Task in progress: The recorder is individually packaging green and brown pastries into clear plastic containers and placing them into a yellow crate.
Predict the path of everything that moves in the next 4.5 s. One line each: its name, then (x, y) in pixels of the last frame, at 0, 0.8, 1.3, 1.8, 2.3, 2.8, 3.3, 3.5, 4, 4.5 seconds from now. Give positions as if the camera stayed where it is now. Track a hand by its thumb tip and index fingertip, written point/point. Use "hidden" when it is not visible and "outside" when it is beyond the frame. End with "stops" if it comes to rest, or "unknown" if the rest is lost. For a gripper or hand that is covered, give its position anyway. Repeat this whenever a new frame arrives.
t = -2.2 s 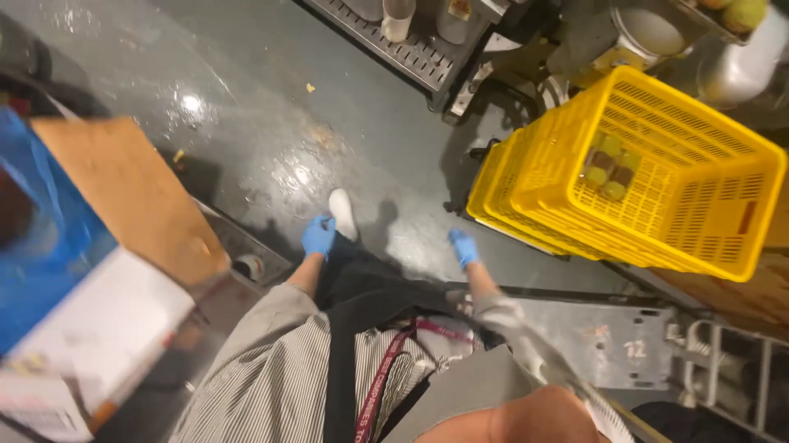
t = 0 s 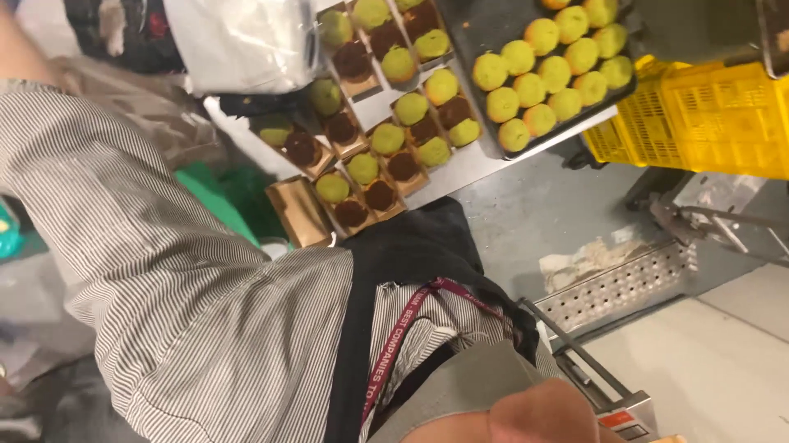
cardboard box of three pastries: (422, 129) (422, 129) (422, 129) (456, 93) (449, 122) (443, 124) (424, 135) (419, 136) (413, 142) (411, 143)
clear plastic lid: hidden hidden (368, 130) (405, 160) (384, 157) (399, 138) (394, 145) (393, 144) (390, 149) (387, 150)
right hand: (484, 240)/(479, 250) (501, 148)/(497, 142) (438, 124)/(429, 135) (439, 116)/(432, 130) (433, 153)/(438, 161) (425, 164)/(426, 166) (407, 169)/(412, 147) (408, 166)/(412, 146) (404, 168)/(406, 155) (401, 170)/(403, 158)

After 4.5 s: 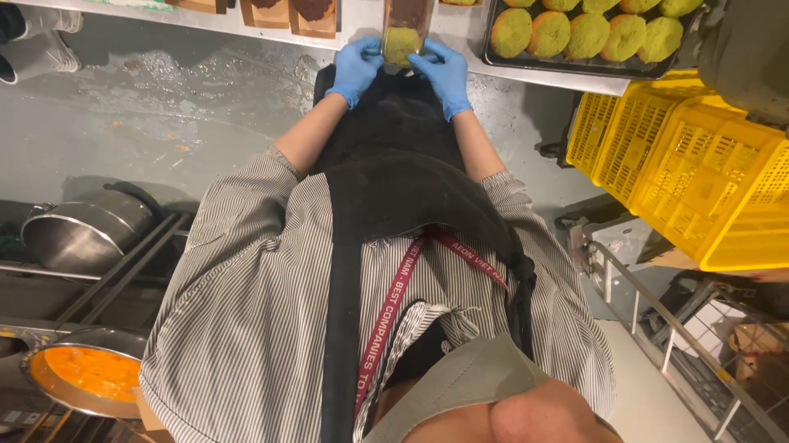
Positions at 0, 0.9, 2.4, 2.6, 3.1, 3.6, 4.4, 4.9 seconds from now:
cardboard box of three pastries: (406, 20) (409, 25) (471, 54) (562, 75) outside outside outside outside
clear plastic lid: (406, 22) (421, 36) (399, 68) (418, 60) (632, 197) (694, 265) outside outside
left hand: (382, 57)/(381, 43) outside (389, 30)/(399, 23) (419, 3)/outside (656, 151)/(667, 134) (749, 234)/(779, 228) (734, 225)/(740, 213) (715, 235)/(724, 228)
right hand: (414, 57)/(422, 41) outside (420, 36)/(413, 24) (447, 17)/(439, 3) (641, 204)/(640, 171) (706, 274)/(703, 255) outside outside

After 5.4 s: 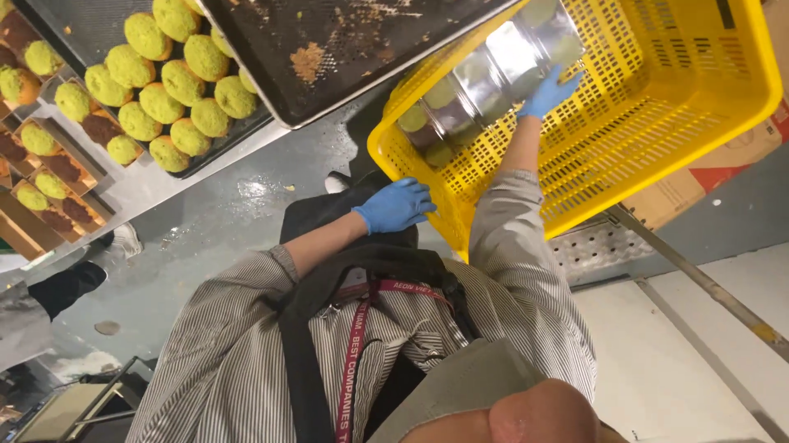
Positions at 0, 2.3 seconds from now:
right hand: (563, 63)/(580, 70) (372, 229)/(345, 221)

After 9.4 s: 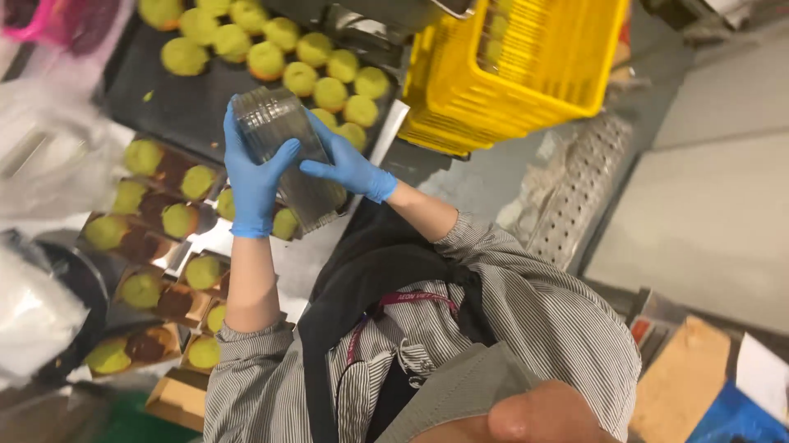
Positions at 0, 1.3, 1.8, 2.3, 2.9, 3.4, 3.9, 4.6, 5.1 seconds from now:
stack of clear plastic lids: (287, 158) (252, 282) (227, 241) (201, 197) hidden hidden (199, 368) stops
clear plastic lid: hidden (376, 173) (420, 178) (425, 194) (306, 203) (288, 229) (289, 216) (338, 172) (332, 184)
left hand: (295, 144)/(239, 95) (266, 239)/(220, 250) unknown
right hand: (301, 170)/(298, 108) (386, 184)/(361, 148) (434, 194)/(409, 149) (448, 195)/(425, 169) (306, 228)/(288, 184) (294, 248)/(266, 219) (294, 223)/(268, 210) (326, 199)/(324, 126) (322, 206)/(318, 143)

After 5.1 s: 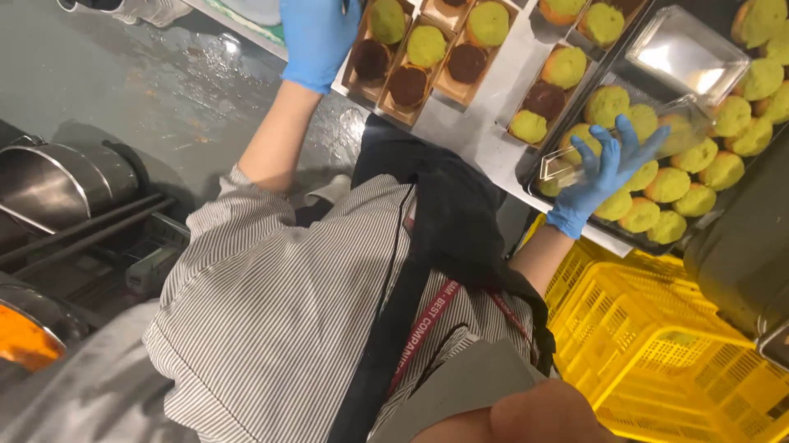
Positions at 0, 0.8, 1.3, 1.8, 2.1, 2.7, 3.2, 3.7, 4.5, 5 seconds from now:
cardboard box of three pastries: (546, 97) (546, 97) (553, 84) (557, 80) (541, 72) (542, 72) (540, 80) (535, 84) (531, 86) (527, 88)
clear plastic lid: (623, 148) (603, 157) (539, 109) (494, 106) (484, 103) (486, 108) (485, 110) (481, 113) (470, 124) (462, 132)
left hand: outside/(343, 5) (496, 84)/(490, 88) (477, 93)/(471, 95) (465, 111)/(463, 112) (457, 112)/(454, 114) (466, 102)/(463, 107) (462, 113)/(465, 100) (461, 112)/(464, 101) unknown
right hand: (605, 142)/(669, 125) (601, 151)/(649, 140) (524, 106)/(576, 94) (496, 68)/(507, 80) (482, 76)/(505, 83) (506, 122)/(507, 114) (499, 129)/(504, 120) (488, 133)/(494, 121) unknown

